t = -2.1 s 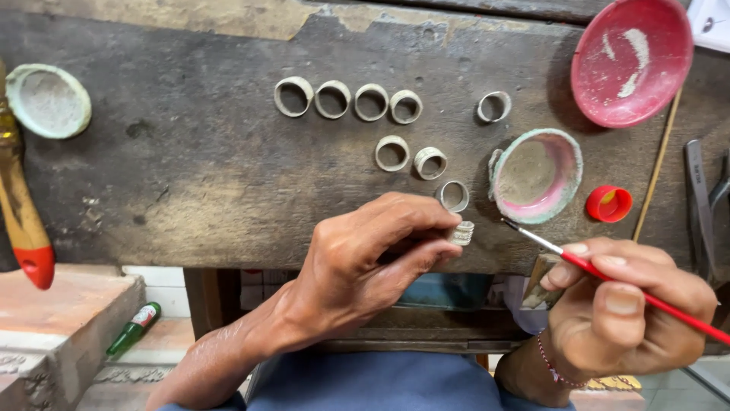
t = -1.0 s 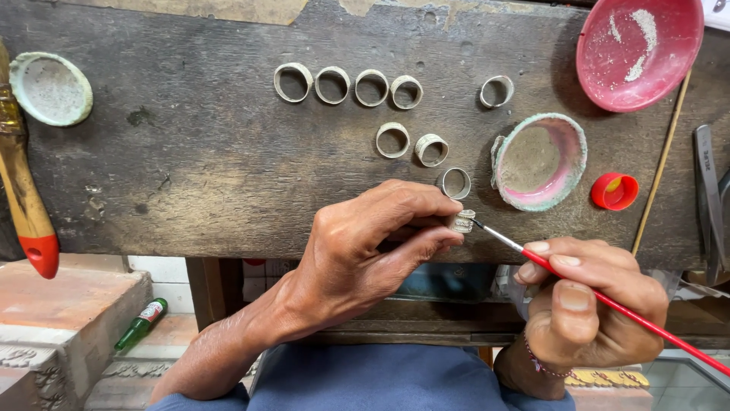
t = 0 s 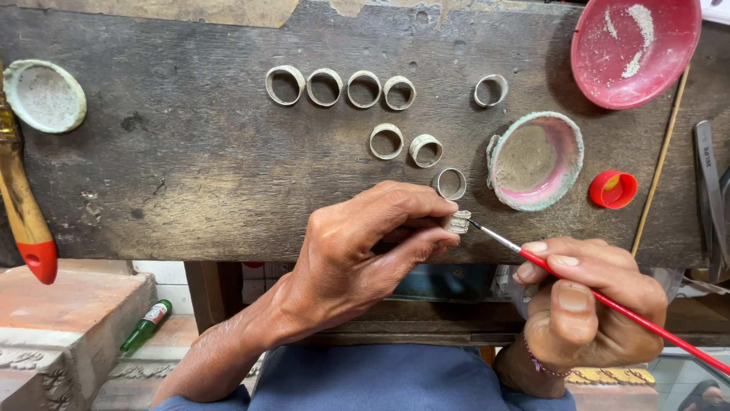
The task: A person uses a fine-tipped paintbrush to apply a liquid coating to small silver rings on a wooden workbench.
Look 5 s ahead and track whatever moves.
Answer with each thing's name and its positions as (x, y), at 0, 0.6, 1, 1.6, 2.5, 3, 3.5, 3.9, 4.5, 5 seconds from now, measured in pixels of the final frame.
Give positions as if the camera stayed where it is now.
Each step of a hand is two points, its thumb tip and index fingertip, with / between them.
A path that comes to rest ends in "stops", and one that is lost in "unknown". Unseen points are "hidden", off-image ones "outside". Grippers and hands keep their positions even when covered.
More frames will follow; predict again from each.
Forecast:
fine-tipped red paintbrush: (601, 298) (601, 297) (600, 297) (598, 297) (640, 221) (627, 210) (628, 213) (621, 246) (599, 289) (596, 286)
right hand: (572, 275)/(568, 265) (571, 274)/(570, 266) (573, 275)/(570, 268) (571, 274)/(565, 266) (647, 215)/(629, 202) (623, 195)/(610, 192) (625, 202)/(613, 196) (646, 244)/(623, 240) (593, 282)/(583, 260) (584, 276)/(575, 259)

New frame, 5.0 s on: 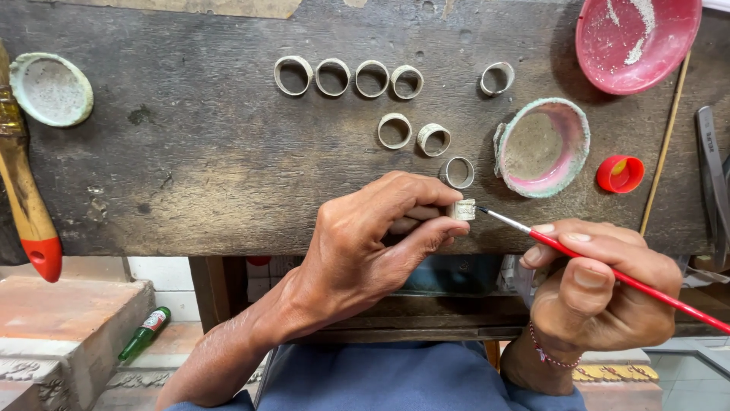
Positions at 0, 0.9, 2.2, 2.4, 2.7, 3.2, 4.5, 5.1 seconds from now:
fine-tipped red paintbrush: (607, 269) (606, 269) (600, 270) (600, 271) (600, 271) (598, 272) (592, 279) (605, 284)
right hand: (595, 259)/(583, 244) (600, 258)/(584, 246) (591, 260)/(583, 246) (588, 260)/(578, 244) (593, 264)/(583, 246) (592, 266)/(583, 247) (576, 264)/(575, 253) (595, 271)/(592, 262)

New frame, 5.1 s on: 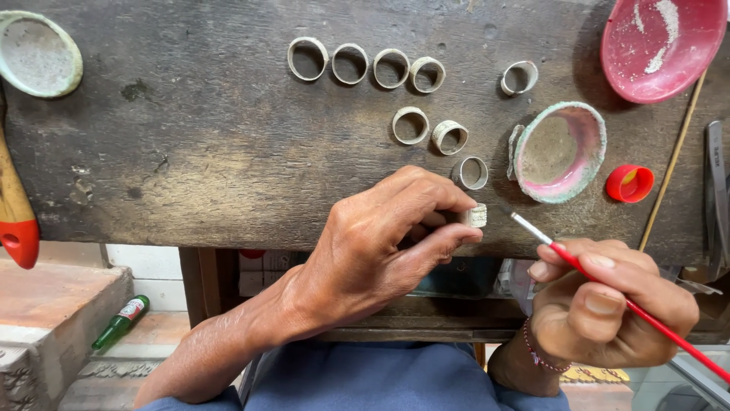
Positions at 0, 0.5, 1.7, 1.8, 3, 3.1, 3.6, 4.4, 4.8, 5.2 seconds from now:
patterned silver ring: (477, 216) (491, 241) (496, 246) (493, 242) (492, 237) (491, 237) (492, 236) (492, 229) stops
fine-tipped red paintbrush: (616, 293) (563, 257) (575, 267) (611, 311) (623, 309) (624, 310) (629, 310) (649, 252) (643, 246) (646, 245)
left hand: (475, 233)/(466, 213) (484, 265)/(481, 231) (475, 245)/(486, 233) (474, 242)/(484, 231) (472, 240)/(482, 226) (473, 241)/(482, 227) (471, 240)/(482, 226) (469, 231)/(481, 219) stops
right hand: (607, 280)/(602, 270) (510, 264)/(541, 232) (532, 264)/(560, 244) (574, 287)/(611, 239) (606, 297)/(600, 285) (615, 300)/(605, 285) (627, 307)/(615, 288) (626, 227)/(618, 215) (622, 222)/(611, 214) (629, 226)/(616, 215)

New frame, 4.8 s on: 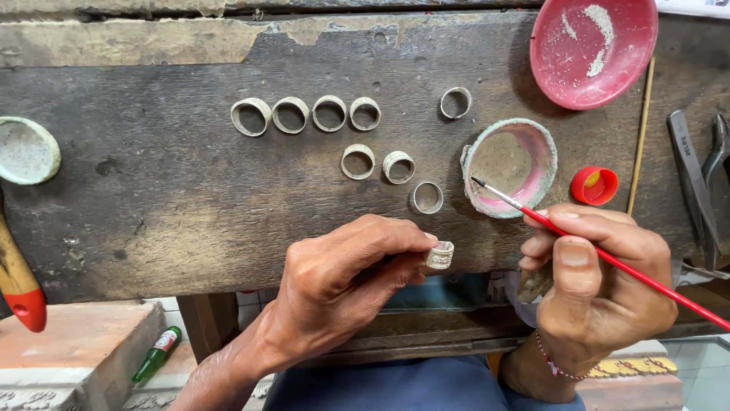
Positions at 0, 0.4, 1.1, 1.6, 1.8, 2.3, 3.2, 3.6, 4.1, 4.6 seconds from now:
patterned silver ring: (440, 255) (441, 254) (439, 257) (441, 254) (441, 255) (441, 255) (433, 254) (429, 253) (430, 245) (431, 243)
fine-tipped red paintbrush: (602, 253) (604, 253) (598, 322) (596, 323) (595, 322) (594, 323) (591, 324) (597, 311) (616, 254) (611, 250)
left hand: (422, 258)/(428, 247) (421, 257)/(429, 247) (419, 259)/(427, 250) (423, 255)/(430, 246) (422, 255)/(430, 248) (421, 257)/(429, 246) (423, 265)/(420, 256) (424, 270)/(416, 259) (421, 263)/(416, 253) (421, 259)/(416, 253)
right hand: (577, 232)/(570, 222) (582, 236)/(575, 223) (577, 309)/(577, 293) (566, 308)/(566, 293) (563, 305)/(565, 292) (566, 309)/(566, 294) (566, 311)/(568, 296) (575, 299)/(573, 281) (590, 234)/(581, 215) (583, 229)/(579, 214)

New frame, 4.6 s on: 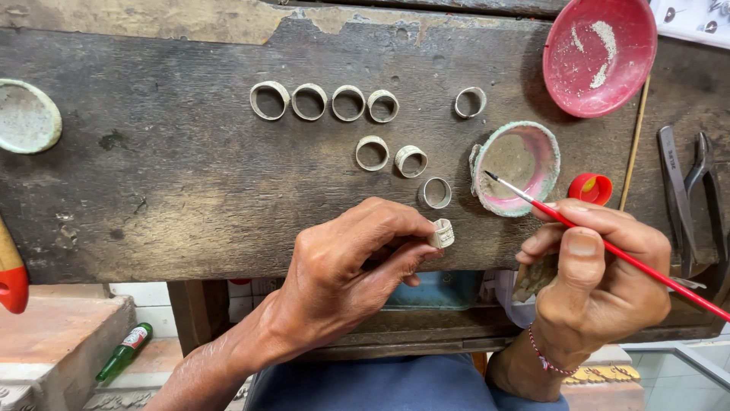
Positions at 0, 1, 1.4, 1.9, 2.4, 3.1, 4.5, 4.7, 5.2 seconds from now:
fine-tipped red paintbrush: (609, 247) (579, 313) (576, 314) (574, 312) (575, 311) (571, 311) (606, 254) stops
left hand: (431, 248)/(428, 242) (422, 243)/(421, 246) (419, 241)/(420, 240) (418, 241)/(421, 236) (414, 240)/(421, 236) (416, 243)/(423, 233) (418, 238)/(428, 227) stops
right hand: (585, 226)/(578, 214) (557, 295)/(562, 286) (551, 296)/(555, 285) (549, 295)/(553, 283) (549, 291)/(556, 285) (546, 291)/(554, 284) (581, 231)/(572, 219) (583, 233)/(575, 219) (587, 233)/(576, 218)

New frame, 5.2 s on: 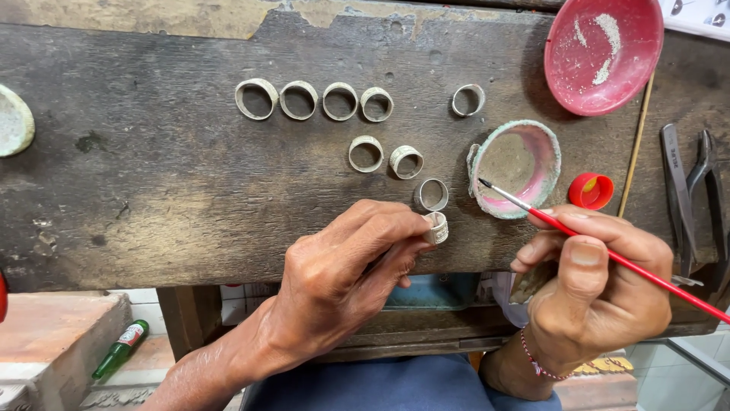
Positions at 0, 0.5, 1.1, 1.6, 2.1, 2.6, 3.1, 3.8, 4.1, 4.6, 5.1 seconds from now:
fine-tipped red paintbrush: (608, 253) (596, 285) (576, 308) (577, 311) (575, 312) (576, 312) (576, 307) (579, 312) stops
right hand: (589, 237)/(577, 220) (602, 283)/(595, 270) (545, 287)/(544, 275) (554, 294)/(553, 281) (548, 287)/(546, 279) (553, 291)/(551, 282) (550, 289)/(549, 278) (559, 293)/(557, 283) (557, 294)/(556, 280) (555, 293)/(554, 279) (562, 293)/(562, 281)

